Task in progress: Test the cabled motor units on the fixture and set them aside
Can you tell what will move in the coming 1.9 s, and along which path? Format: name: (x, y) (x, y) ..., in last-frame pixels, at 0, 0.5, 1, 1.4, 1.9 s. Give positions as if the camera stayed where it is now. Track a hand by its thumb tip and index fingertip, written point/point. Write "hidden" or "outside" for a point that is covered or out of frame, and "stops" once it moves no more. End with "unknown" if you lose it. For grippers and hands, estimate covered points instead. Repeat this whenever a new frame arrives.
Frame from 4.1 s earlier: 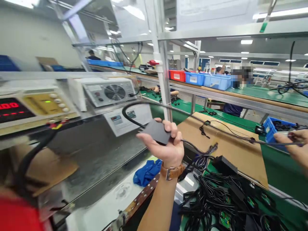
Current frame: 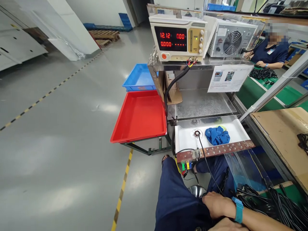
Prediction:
black cabled motor unit with control box: (205, 160) (211, 165) (199, 165) (200, 162) (200, 162)
left hand: (239, 220)/(242, 219) (216, 209)/(216, 228) (199, 164)/(203, 171) (198, 161)/(202, 169) (198, 160)/(203, 169)
right hand: (214, 220)/(206, 210) (219, 212)/(209, 200) (202, 153)/(203, 154) (194, 135)/(196, 133) (195, 135)/(198, 132)

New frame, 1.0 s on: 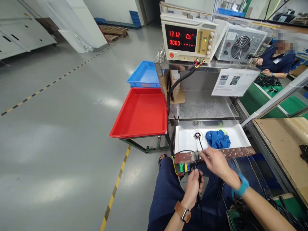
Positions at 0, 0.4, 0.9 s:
right hand: (202, 156)/(203, 157) (195, 137)/(197, 135) (195, 137)/(198, 134)

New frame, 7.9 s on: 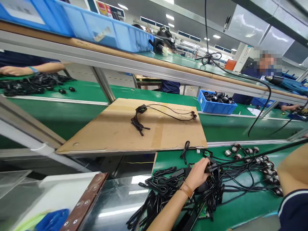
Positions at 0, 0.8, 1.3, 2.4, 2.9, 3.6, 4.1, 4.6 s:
black cabled motor unit with control box: (212, 167) (151, 139) (146, 168) outside outside outside outside outside
left hand: (210, 176)/(210, 167) (156, 139)/(159, 140) (164, 167)/(163, 159) outside unknown

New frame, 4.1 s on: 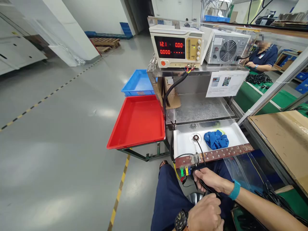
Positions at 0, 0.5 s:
left hand: (222, 221)/(212, 224) (212, 215)/(205, 222)
right hand: (192, 170)/(195, 181) (193, 163)/(192, 172)

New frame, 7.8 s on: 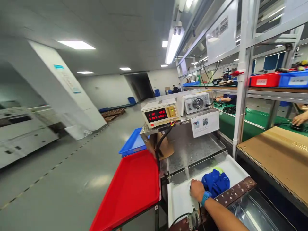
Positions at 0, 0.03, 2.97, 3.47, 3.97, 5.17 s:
black cabled motor unit with control box: (197, 202) (198, 203) outside outside (156, 226) (156, 226)
right hand: (194, 190)/(193, 184) (194, 190)/(193, 184) outside unknown

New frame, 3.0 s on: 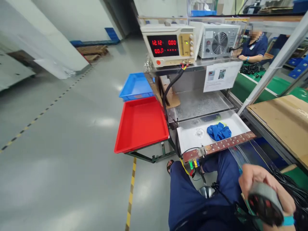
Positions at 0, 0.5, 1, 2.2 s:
black cabled motor unit with control box: (262, 207) (200, 169) (169, 151) (169, 151)

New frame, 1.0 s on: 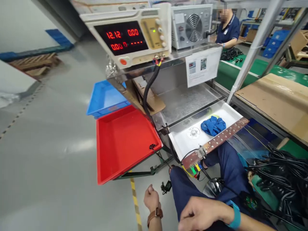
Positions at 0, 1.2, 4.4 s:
left hand: (151, 187)/(154, 185) (195, 171)/(195, 173) outside
right hand: (183, 221)/(186, 229) (195, 168)/(199, 169) unknown

